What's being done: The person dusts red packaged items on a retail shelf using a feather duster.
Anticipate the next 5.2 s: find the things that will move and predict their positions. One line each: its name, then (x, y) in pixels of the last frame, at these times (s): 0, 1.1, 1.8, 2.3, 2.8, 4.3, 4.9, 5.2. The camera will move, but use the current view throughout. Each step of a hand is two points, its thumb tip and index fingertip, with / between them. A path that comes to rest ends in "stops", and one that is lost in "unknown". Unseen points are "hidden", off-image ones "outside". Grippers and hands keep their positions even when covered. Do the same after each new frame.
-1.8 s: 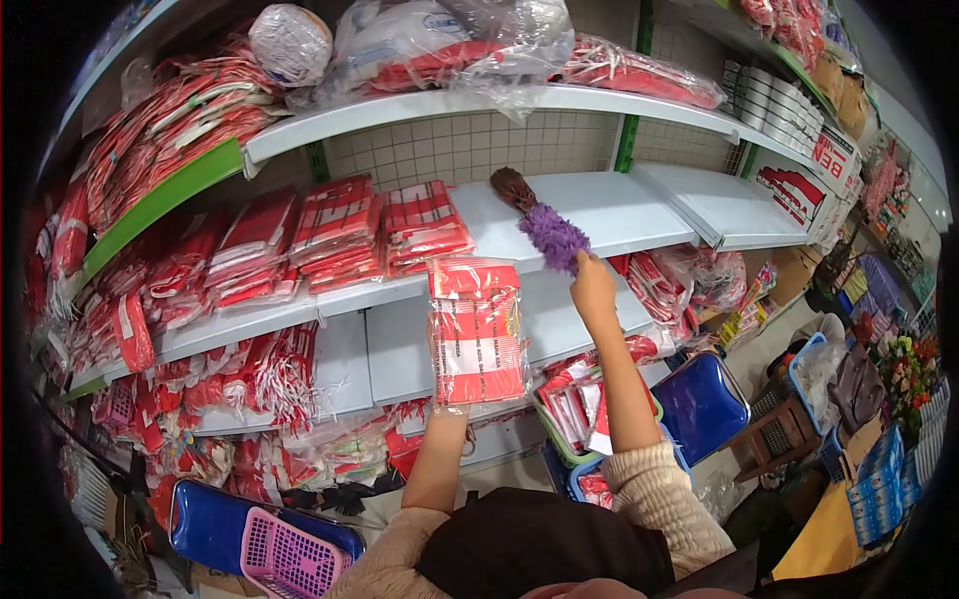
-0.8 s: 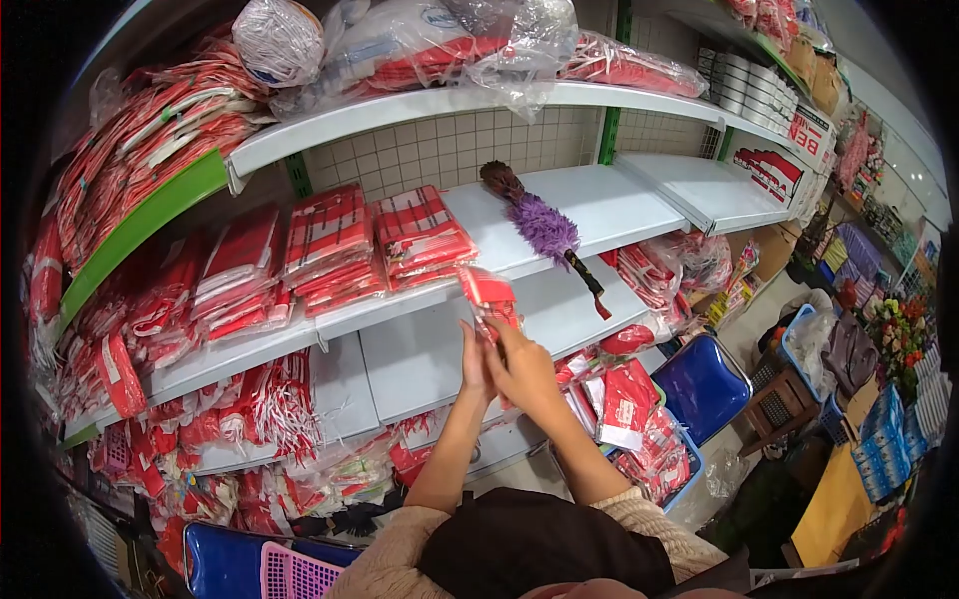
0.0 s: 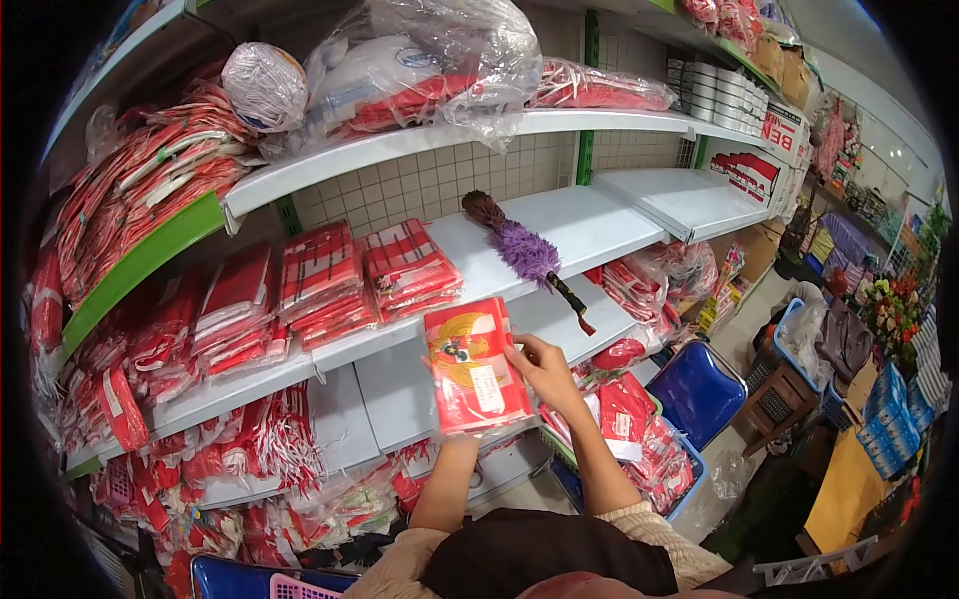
purple and brown feather duster: (523, 249) (581, 361) (587, 424) (569, 441) (583, 449) (517, 255) stops
red packet with golden emblem: (477, 367) hidden hidden hidden hidden (460, 325) (404, 252) (404, 253)
right hand: (514, 346)/(516, 341) (594, 415)/(601, 412) (629, 422)/(634, 419) (624, 431)/(627, 425) (631, 441)/(638, 435) (487, 292)/(489, 273) (428, 242)/(426, 229) (436, 242)/(430, 233)

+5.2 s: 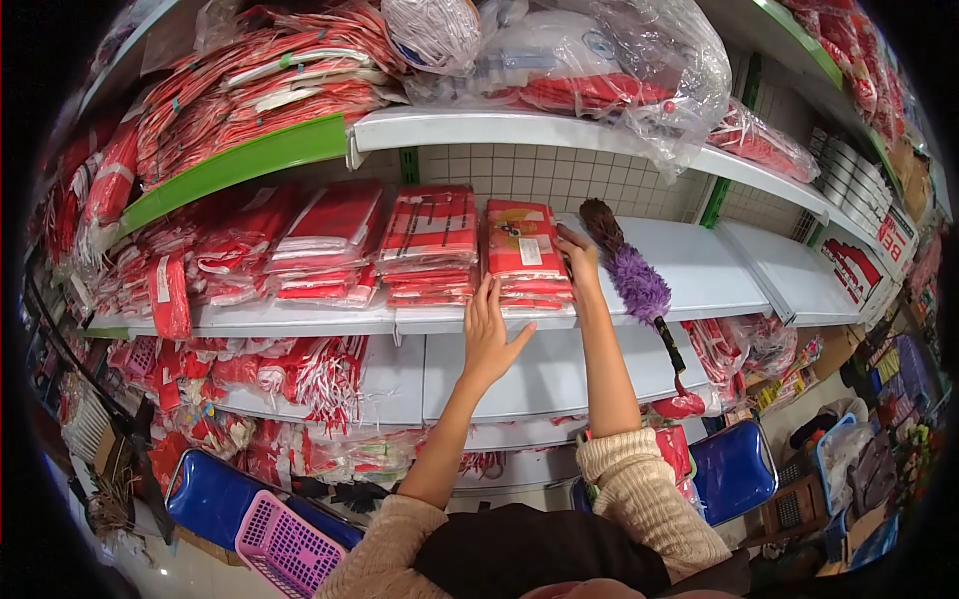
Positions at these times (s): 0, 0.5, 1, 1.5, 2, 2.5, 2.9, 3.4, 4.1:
red packet with golden emblem: hidden hidden hidden (679, 508) (679, 508) (679, 508) (674, 512) (675, 556) (715, 485)
left hand: (534, 325)/(497, 280) (529, 340)/(509, 312) (665, 414)/(667, 402) (689, 517)/(698, 506) (643, 539)/(645, 531) (654, 535)/(665, 522) (638, 531)/(660, 509) (646, 538)/(640, 544) (700, 481)/(709, 459)
right hand: (561, 242)/(556, 229) (580, 318)/(587, 298) (670, 425)/(674, 415) (682, 529)/(686, 526) (649, 567)/(649, 563) (657, 534)/(655, 539) (657, 532)/(656, 538) (673, 569)/(676, 571) (693, 537)/(702, 522)

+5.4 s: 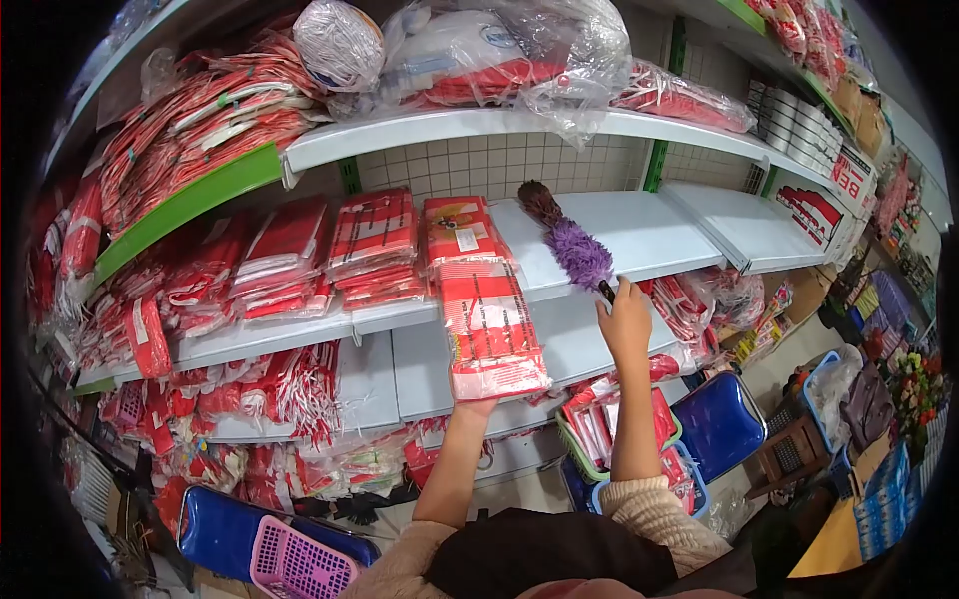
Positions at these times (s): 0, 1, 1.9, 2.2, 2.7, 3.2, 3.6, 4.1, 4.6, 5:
purple and brown feather duster: (575, 250) (583, 404) (581, 394) (573, 413) (607, 268) (599, 259) (601, 260) (601, 260) (594, 257) (597, 330)
red packet with golden emblem: (490, 329) (517, 345) (521, 353) (527, 346) (533, 355) (527, 356) (556, 353) (543, 360) (536, 375) (532, 374)
left hand: (454, 338)/(481, 317) (480, 366)/(509, 350) (487, 364)/(508, 346) (495, 360)/(515, 345) (502, 359)/(528, 338) (494, 367)/(521, 345) (526, 361)/(536, 350) (515, 369)/(542, 355) (489, 374)/(539, 351) (491, 371)/(534, 347)
right hand: (606, 298)/(620, 292) (631, 424)/(639, 409) (626, 426)/(630, 421) (622, 429)/(626, 422) (641, 332)/(644, 319) (629, 308)/(631, 291) (589, 349)/(586, 333) (538, 395)/(532, 372) (612, 321)/(620, 303) (600, 391)/(606, 373)

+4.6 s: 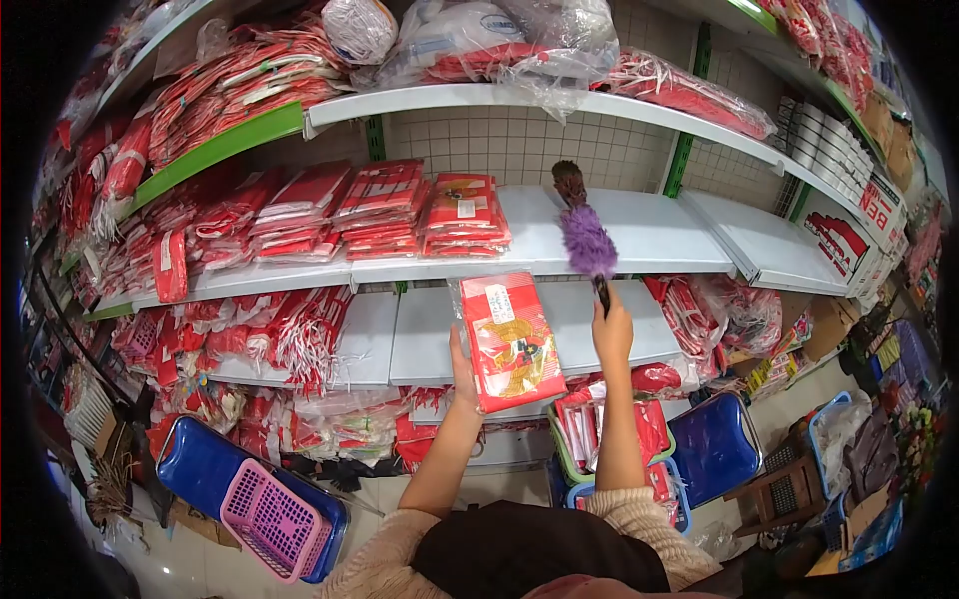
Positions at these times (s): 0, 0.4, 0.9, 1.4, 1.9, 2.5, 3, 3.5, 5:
purple and brown feather duster: (586, 237) (587, 316) (581, 349) (607, 359) (611, 378) (617, 282) (585, 236) stops
red packet with golden emblem: (508, 340) (503, 338) (503, 342) (506, 342) (514, 342) (500, 342) (499, 347) (505, 290) (460, 204)
left hand: (457, 325)/(511, 314) (459, 322)/(506, 308) (456, 324)/(498, 314) (475, 336)/(503, 324) (476, 339)/(505, 328) (467, 344)/(495, 331) (464, 350)/(492, 337) (459, 284)/(488, 273) (515, 281)/(503, 256)
right hand: (597, 302)/(608, 285) (582, 378)/(591, 361) (602, 396)/(613, 387) (625, 403)/(637, 398) (626, 411)/(637, 410) (641, 339)/(656, 314) (608, 262)/(624, 239) (531, 274)/(536, 254) (524, 282)/(530, 269)

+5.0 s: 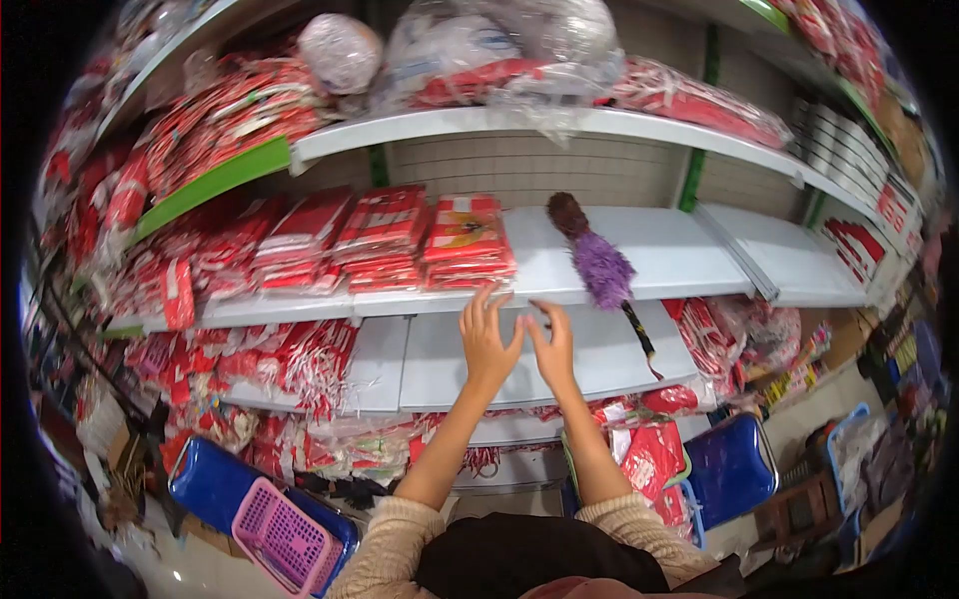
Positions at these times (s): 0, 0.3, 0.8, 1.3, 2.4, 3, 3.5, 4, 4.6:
red packet with golden emblem: hidden hidden (681, 510) (681, 510) (663, 544) (748, 497) (712, 427) (558, 366) (506, 376)
left hand: (518, 318)/(505, 292) (624, 385)/(628, 370) (680, 489)/(687, 484) (622, 541)/(628, 530) (634, 536)/(631, 537) (713, 498)/(725, 486) (650, 391)/(694, 403) (495, 356)/(532, 336) (461, 364)/(487, 351)
right hand: (529, 319)/(535, 304) (619, 395)/(623, 385) (669, 510)/(670, 507) (635, 551)/(634, 551) (639, 567)/(640, 563) (730, 535)/(740, 522) (719, 474)/(732, 466) (598, 407)/(599, 393) (617, 356)/(628, 346)

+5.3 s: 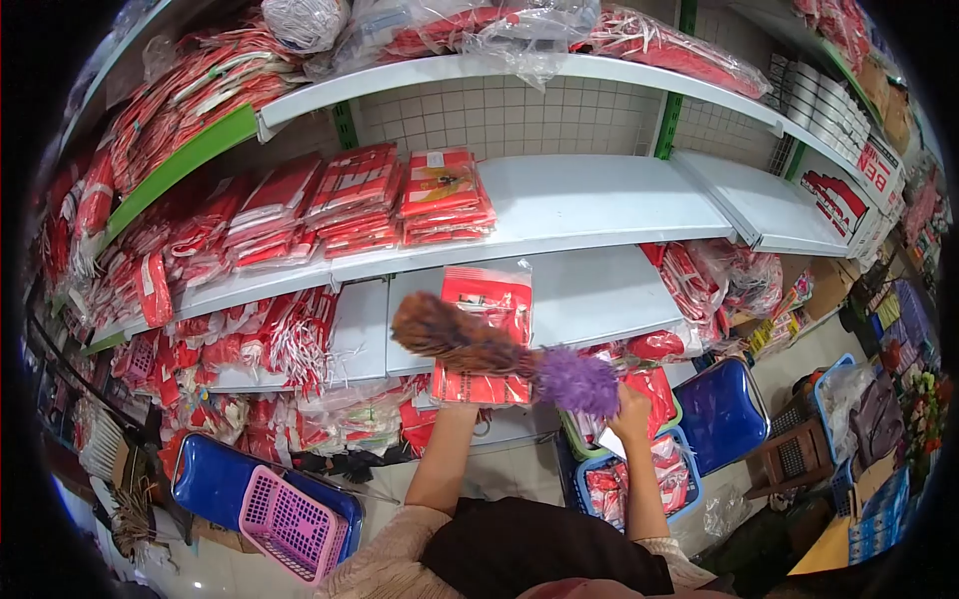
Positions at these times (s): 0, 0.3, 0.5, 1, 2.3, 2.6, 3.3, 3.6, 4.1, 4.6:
purple and brown feather duster: (554, 371) (555, 347) (561, 352) (572, 321) (596, 235) (573, 210) (578, 215) (578, 215) (578, 210) (584, 260)
red packet with golden emblem: (484, 332) (463, 343) (441, 345) (450, 345) (481, 349) (487, 348) (515, 338) (544, 332) (515, 350) (501, 349)
left hand: (441, 318)/(468, 304) (420, 323)/(448, 308) (400, 331)/(426, 315) (404, 329)/(431, 314) (433, 332)/(461, 321) (437, 330)/(467, 318) (477, 324)/(493, 310) (507, 329)/(519, 311) (477, 318)/(513, 298) (456, 320)/(491, 300)
right hand: (611, 403)/(615, 389) (605, 397)/(609, 381) (615, 383)/(619, 372) (603, 376)/(612, 368) (636, 291)/(646, 277) (608, 250)/(612, 236) (548, 323)/(553, 299) (543, 340)/(542, 313) (588, 244)/(599, 225) (593, 331)/(607, 309)

